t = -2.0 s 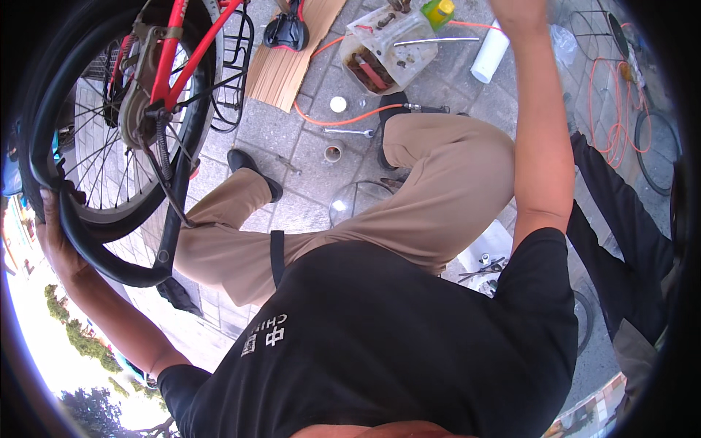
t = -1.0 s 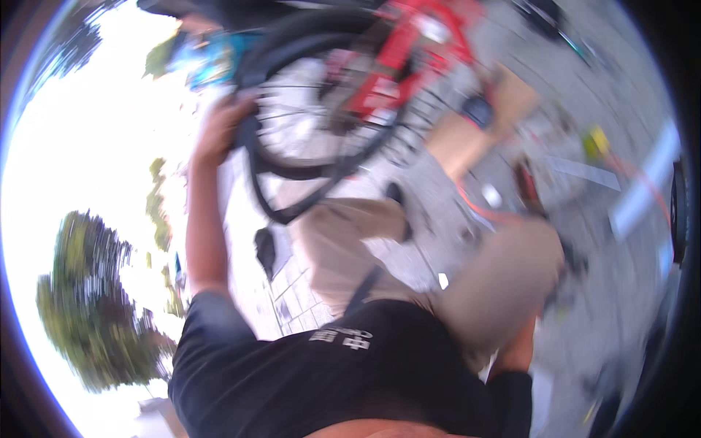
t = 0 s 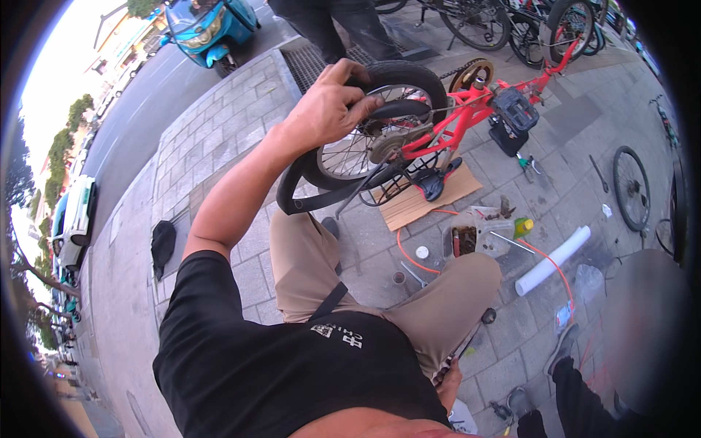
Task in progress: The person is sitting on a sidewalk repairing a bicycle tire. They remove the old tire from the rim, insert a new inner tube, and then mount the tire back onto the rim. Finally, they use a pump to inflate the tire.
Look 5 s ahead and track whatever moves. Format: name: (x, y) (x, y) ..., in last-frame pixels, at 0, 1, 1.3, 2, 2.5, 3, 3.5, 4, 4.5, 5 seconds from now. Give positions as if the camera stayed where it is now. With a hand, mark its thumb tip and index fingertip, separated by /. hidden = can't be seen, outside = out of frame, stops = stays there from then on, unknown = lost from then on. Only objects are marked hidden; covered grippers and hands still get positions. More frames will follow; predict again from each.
black inner tube: (287, 192) (313, 200) (306, 202) (298, 205) (292, 207) (290, 205) (292, 205) (324, 178) (337, 186) (318, 197)
flat metal tire lever: (458, 353) (429, 121) (422, 100) (424, 101) (416, 97) (398, 101) (439, 129) (424, 124) (461, 149) (491, 333)
left hand: (374, 112)/(365, 105) (369, 119)/(353, 77) (368, 119)/(351, 76) (368, 120)/(350, 76) (365, 119)/(349, 75) (366, 116)/(348, 74) (369, 117)/(351, 78) (365, 107)/(361, 81) (361, 112)/(352, 78) (329, 146)/(309, 131)
right hand: (458, 357)/(446, 363) (455, 145)/(471, 128) (450, 114)/(473, 110) (456, 120)/(476, 112) (440, 113)/(468, 112) (422, 118)/(455, 112) (447, 149)/(462, 135) (457, 158)/(454, 153) (487, 173)/(485, 159) (478, 345)/(478, 347)

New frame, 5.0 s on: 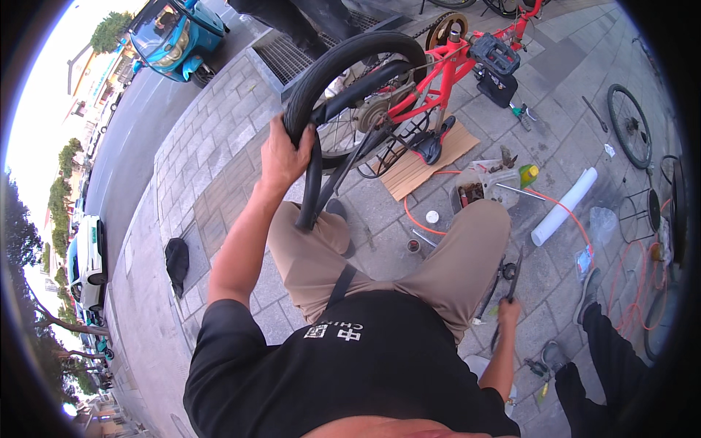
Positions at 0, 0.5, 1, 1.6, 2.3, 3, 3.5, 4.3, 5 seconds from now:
black inner tube: (312, 181) (325, 188) (328, 204) (331, 203) (315, 179) (307, 160) (330, 186) (320, 163) (314, 126)
flat metal tire lever: (514, 285) (496, 294) stops
left hand: (311, 128)/(289, 118) (314, 144)/(287, 118) (318, 142)/(283, 123) (317, 148)/(279, 128) (308, 162)/(285, 139) (304, 118)/(282, 97) (312, 103)/(290, 77) (311, 88)/(304, 52) (303, 128)/(274, 118)
right hand: (503, 300)/(503, 302) (528, 282)/(530, 282) (331, 145)/(331, 143) (312, 120)/(300, 124) (313, 190)/(314, 193) (308, 138)/(308, 136) (314, 108)/(314, 103) (343, 93)/(333, 85) (329, 112)/(317, 114)

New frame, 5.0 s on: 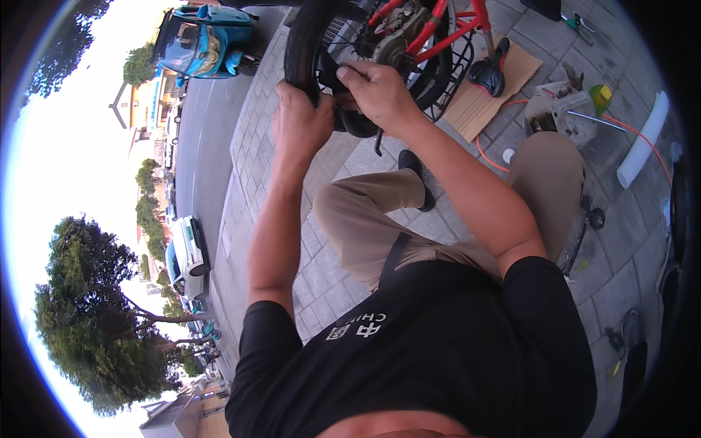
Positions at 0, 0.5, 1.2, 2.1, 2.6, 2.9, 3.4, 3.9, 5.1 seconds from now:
bicycle rear wheel with black tire: (367, 60) (368, 50) (367, 45) (371, 46) (367, 50) (372, 42) (373, 44) (371, 48) (367, 47)
black inner tube: (334, 88) (339, 112) (349, 102) (365, 106) (373, 116) (369, 108) (362, 107) (361, 107) (411, 77)
left hand: (323, 94)/(293, 93) (315, 79)/(283, 74) (323, 67)/(289, 43) (334, 101)/(304, 97) (321, 89)/(298, 87) (323, 72)/(284, 43) (335, 100)/(300, 92) (333, 98)/(302, 95) (345, 104)/(309, 107)
right hand: (341, 69)/(334, 75) (313, 70)/(310, 75) (339, 65)/(324, 58) (331, 78)/(322, 82) (338, 81)/(324, 84) (348, 86)/(348, 85) (340, 84)/(340, 82) (324, 78)/(314, 79) (343, 95)/(343, 83)

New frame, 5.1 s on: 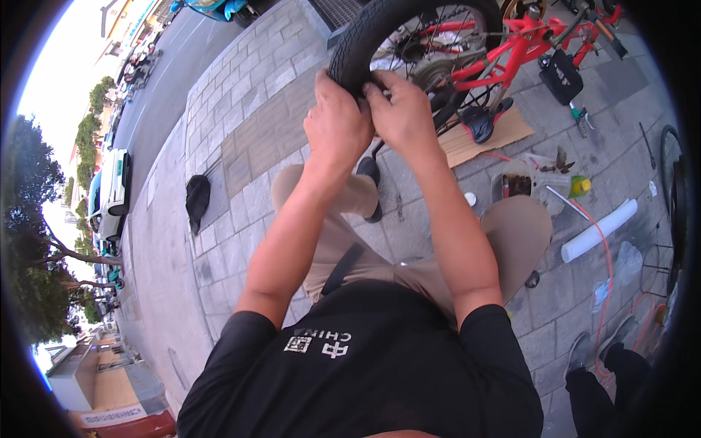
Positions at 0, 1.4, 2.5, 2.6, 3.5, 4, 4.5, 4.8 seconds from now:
bicycle rear wheel with black tire: (416, 53) (421, 52) (415, 59) (412, 57) (434, 50) (435, 55) (424, 57) (423, 57)
left hand: (364, 94)/(322, 79) (358, 91)/(321, 54) (358, 94)/(326, 54) (358, 92)/(326, 51) (362, 95)/(330, 56) (369, 81)/(341, 38) (380, 53)/(374, 1) (397, 43)/outside
right hand: (369, 85)/(372, 73) (359, 79)/(343, 77) (419, 108)/(415, 107) (419, 105)/(415, 103) (380, 93)/(381, 90) (376, 71)/(360, 62) (396, 52)/(384, 32) (416, 46)/(407, 26)

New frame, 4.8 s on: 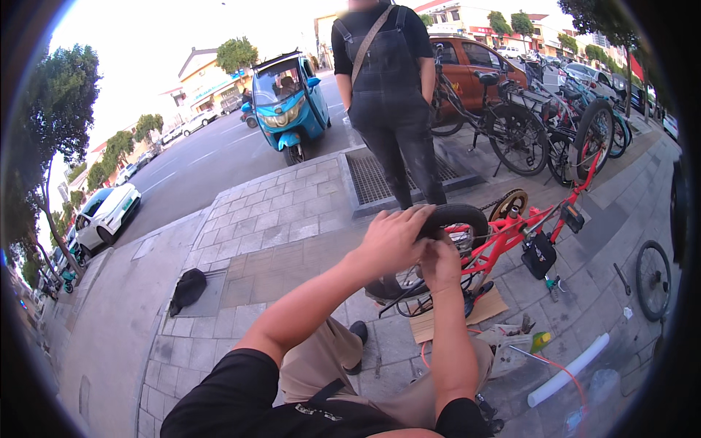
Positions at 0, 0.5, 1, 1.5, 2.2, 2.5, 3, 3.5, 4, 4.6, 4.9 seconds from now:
black inner tube: hidden hidden hidden (386, 273) (431, 284) (430, 284) (430, 283) (426, 285) hidden hidden hidden
left hand: (416, 242)/(427, 205) (384, 265)/(372, 232) (385, 254)/(380, 212) (386, 261)/(371, 228) (388, 258)/(376, 235) (394, 246)/(385, 225) (402, 247)/(389, 234) (406, 242)/(401, 217) (391, 232)/(389, 211) (399, 248)/(371, 238) (394, 243)/(377, 235)
right hand: (426, 242)/(424, 227) (390, 254)/(390, 246) (393, 250)/(382, 241) (394, 263)/(388, 251) (379, 268)/(370, 264) (385, 269)/(376, 258) (378, 282)/(372, 273) (376, 275)/(371, 266) (374, 262)/(367, 249) (419, 235)/(427, 228) (375, 225)/(396, 222)

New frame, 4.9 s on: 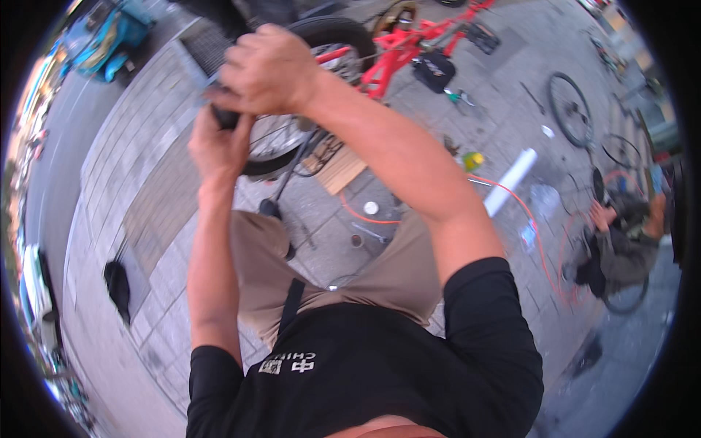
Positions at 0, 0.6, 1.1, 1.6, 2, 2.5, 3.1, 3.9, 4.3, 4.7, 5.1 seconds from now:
left hand: (253, 105)/(227, 106) (248, 101)/(232, 108) (266, 109)/(240, 119) (269, 126)/(243, 131) (270, 95)/(238, 90) (256, 104)/(234, 110) (258, 116)/(237, 122) (260, 125)/(240, 130) (284, 79)/(250, 88) (265, 96)/(241, 115) (276, 88)/(242, 80)
right hand: (215, 97)/(243, 78) (236, 54)/(272, 43) (267, 20)/(295, 29) (282, 12)/(306, 25) (235, 43)/(263, 47) (243, 37)/(272, 41) (238, 51)/(264, 50) (298, 6)/(310, 23) (258, 41)/(275, 43) (266, 18)/(281, 30) (268, 32)/(286, 38)

